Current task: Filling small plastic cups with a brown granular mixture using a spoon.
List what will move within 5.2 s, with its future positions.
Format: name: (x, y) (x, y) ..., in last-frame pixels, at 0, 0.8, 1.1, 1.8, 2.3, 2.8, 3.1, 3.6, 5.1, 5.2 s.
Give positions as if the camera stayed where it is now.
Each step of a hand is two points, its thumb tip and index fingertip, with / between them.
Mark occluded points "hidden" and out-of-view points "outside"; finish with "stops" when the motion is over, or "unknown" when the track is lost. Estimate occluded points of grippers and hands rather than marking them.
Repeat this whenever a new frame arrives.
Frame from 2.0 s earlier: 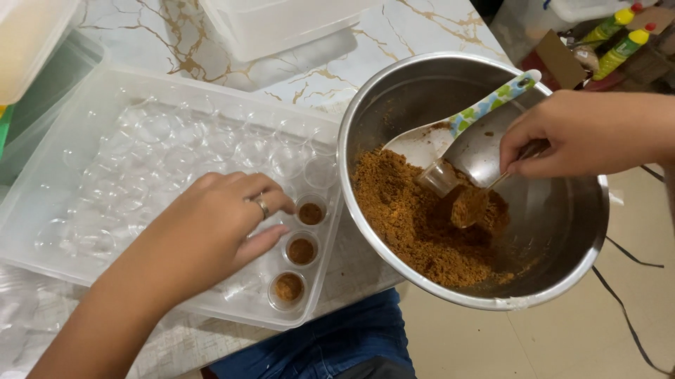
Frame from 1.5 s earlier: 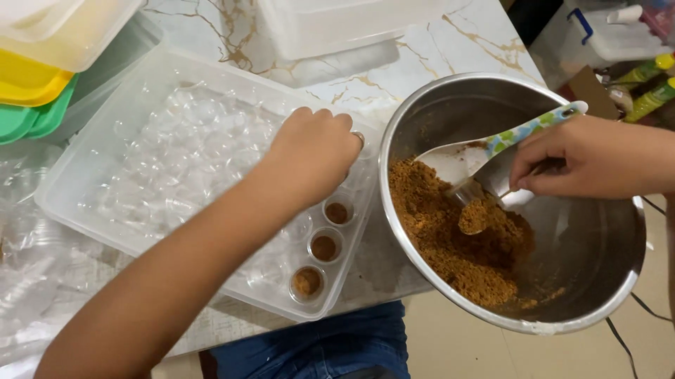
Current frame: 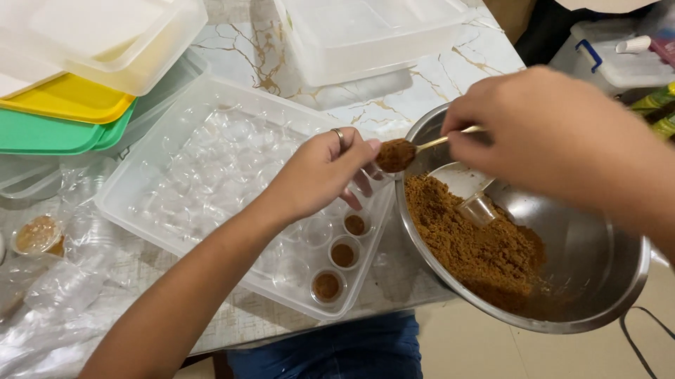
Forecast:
metal spoon: (413, 149) (504, 259) (494, 230) stops
clear plastic tamping cup: (478, 210) (478, 210) (480, 212) (444, 139) (425, 158) (448, 149) (442, 159) (464, 162) (484, 200) (484, 200)
small clear plastic cup: (378, 165) (371, 160) (375, 153) (425, 163) (415, 173) (430, 165) (426, 174) (449, 172) hidden (363, 181)
left hand: (375, 143)/(365, 169) (360, 150)/(377, 141) (367, 149)/(383, 141) (418, 168)/(428, 155) (415, 198)/(417, 147) (431, 189)/(429, 140) (442, 199)/(434, 144) (467, 194)/(464, 151) (356, 173)/(378, 167) (357, 178)/(380, 168)
right hand: (461, 143)/(461, 135) (518, 249)/(522, 244) (495, 201)/(469, 190) (483, 158)/(480, 137) (492, 160)/(460, 158) (492, 161)/(473, 86) (483, 162)/(407, 118) (504, 162)/(437, 122) (524, 244)/(527, 228) (519, 241)/(525, 225)

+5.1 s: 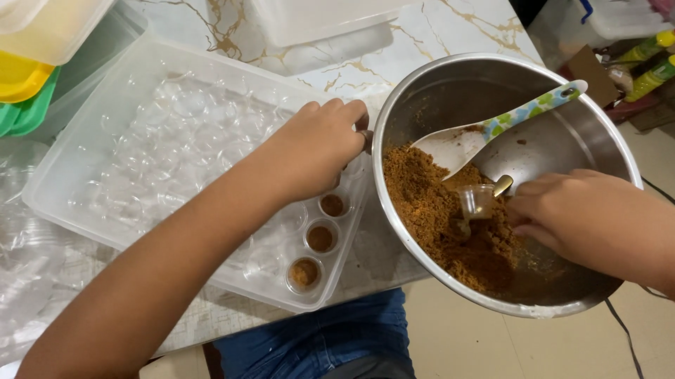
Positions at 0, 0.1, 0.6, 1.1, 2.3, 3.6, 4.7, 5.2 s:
metal spoon: (483, 204) (483, 204) (483, 204) (502, 211) (519, 195) (512, 180) (570, 115) (534, 113)
small clear plastic cup: hidden (343, 164) (340, 170) (354, 173) stops
small clear plastic cup: hidden hidden hidden hidden (370, 141) hidden (487, 140) (462, 108)
left hand: (333, 159)/(359, 150) (334, 164)/(361, 151) (315, 183)/(342, 163) (333, 182)/(360, 160) (332, 197)/(343, 170) (341, 120)/(345, 118) (516, 62)/(489, 115) (465, 30)/(485, 112)
right hand: (521, 237)/(525, 218) (515, 233)/(522, 214) (531, 223)/(524, 200) (535, 194)/(504, 183) (550, 173)/(537, 167) (562, 158)/(563, 150) (659, 108)/(663, 106) outside

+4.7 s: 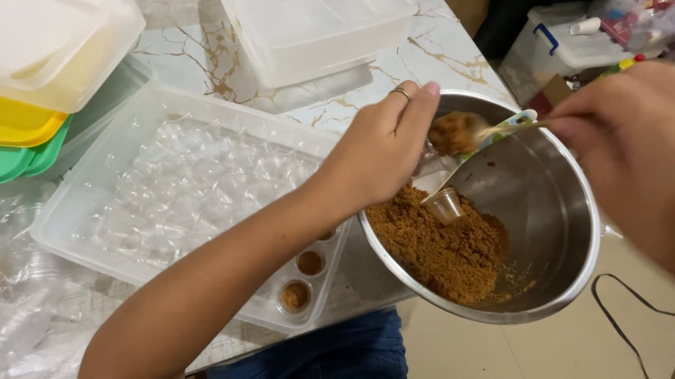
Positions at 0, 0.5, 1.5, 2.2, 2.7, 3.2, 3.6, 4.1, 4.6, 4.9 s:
metal spoon: (480, 132) (476, 133) (447, 224) (455, 195) (447, 147) (483, 126) (520, 104) (542, 142) (517, 133) (464, 189)
clear plastic tamping cup: (444, 206) (444, 206) (450, 201) (486, 236) (447, 177) (459, 170) (471, 160) (483, 151) (500, 176) (467, 227)
small clear plastic cup: (430, 156) (404, 131) (411, 151) (418, 171) (424, 185) (445, 182) (456, 172) (461, 168) (390, 138) (331, 137)
left hand: (434, 95)/(428, 136) (386, 74)/(424, 133) (411, 184)/(422, 133) (412, 211)/(413, 159) (439, 225)/(429, 172) (452, 218)/(445, 157) (443, 197)/(469, 129) (477, 196)/(478, 163) (392, 165)/(404, 126) (343, 148)/(346, 116)
right hand: (559, 122)/(562, 120) (612, 127)/(601, 143) (481, 204)/(452, 189) (487, 204)/(486, 225) (475, 176)/(486, 181) (491, 172)/(496, 187) (504, 165)/(501, 179) (509, 170)/(512, 164) (526, 164)/(527, 162) (489, 221)/(497, 213)

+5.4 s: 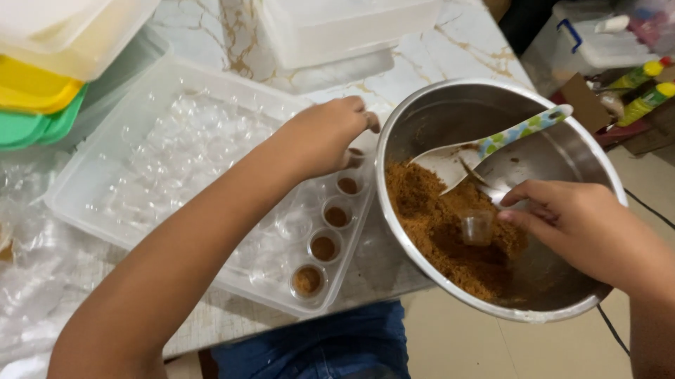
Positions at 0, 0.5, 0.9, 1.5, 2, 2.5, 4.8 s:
metal spoon: (481, 181) (483, 181) (470, 189) (467, 174) hidden hidden (474, 182)
left hand: (357, 163)/(372, 130) (351, 161)/(346, 154) (345, 157)/(347, 161) (301, 163)/(311, 147) (282, 167)/(293, 152) (278, 170)/(290, 158) (172, 157)/(180, 150)
right hand: (506, 219)/(513, 207) (505, 217)/(510, 209) (503, 203)/(502, 195) (503, 154)/(503, 156) (513, 161)/(516, 160) (502, 161)/(507, 162) (470, 168)/(473, 130)

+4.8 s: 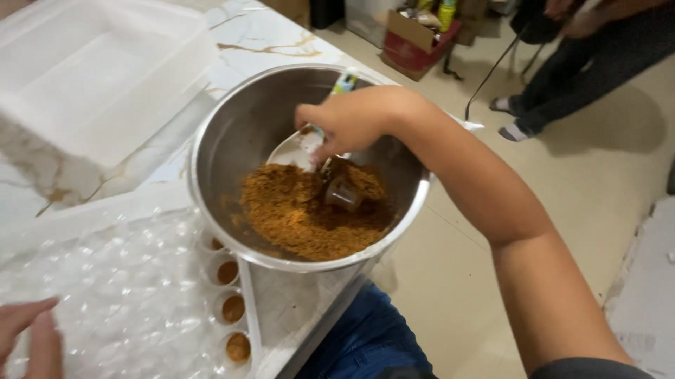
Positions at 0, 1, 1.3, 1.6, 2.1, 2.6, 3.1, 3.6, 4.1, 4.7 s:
metal spoon: (326, 168) (321, 175) (324, 182) (327, 189) (332, 200) (331, 204) (328, 205) (331, 206) (332, 204) (327, 215)
left hand: (42, 322)/(49, 307) (83, 302)/(83, 295) (90, 306)/(88, 295) (86, 307)/(84, 302) (82, 306)/(78, 302) (74, 310)/(73, 306) (74, 310)/(74, 307) (76, 313)/(75, 315) (75, 318)/(75, 314) (29, 338)/(26, 325)
right hand: (311, 160)/(296, 125) (324, 235)/(332, 199) (315, 219)/(320, 187) (317, 219)/(318, 188) (318, 218)/(311, 183) (318, 221)/(316, 180) (315, 221)/(314, 181) (322, 219)/(318, 181) (324, 220)/(320, 180) (309, 231)/(307, 190)

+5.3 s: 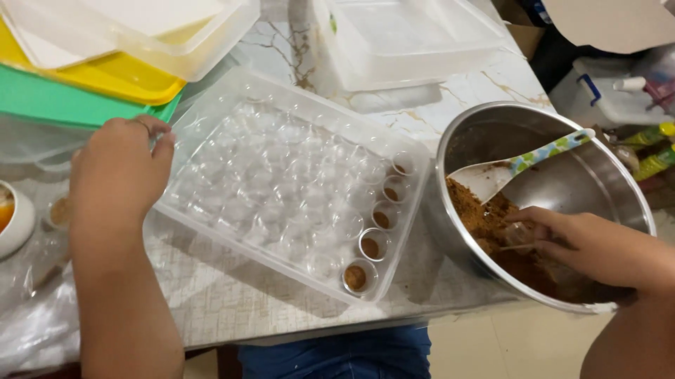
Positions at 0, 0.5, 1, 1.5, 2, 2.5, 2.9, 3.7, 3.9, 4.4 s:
metal spoon: (515, 247) (530, 243) (550, 231) (541, 173) (516, 195) (510, 206) (512, 212) (506, 198) (504, 198) (497, 202)
translucent plastic tray of cups: (287, 184) (293, 187) (298, 192) (292, 188) stops
left hand: (170, 139)/(161, 132) (171, 156)/(159, 145) (165, 180)/(160, 166) (229, 134)/(219, 123) (255, 137)/(254, 128) (229, 128)/(229, 122) (232, 127)/(232, 124) (291, 163)/(295, 150) (291, 165)/(297, 151) (286, 159)/(288, 147)
right hand: (536, 248)/(523, 218) (559, 247)/(538, 217) (576, 238)/(560, 206) (567, 150)/(591, 146) (534, 166)/(545, 157) (517, 199)/(523, 182) (526, 190)/(527, 171) (519, 186)/(524, 172) (512, 188)/(523, 178) (508, 194)/(512, 182)

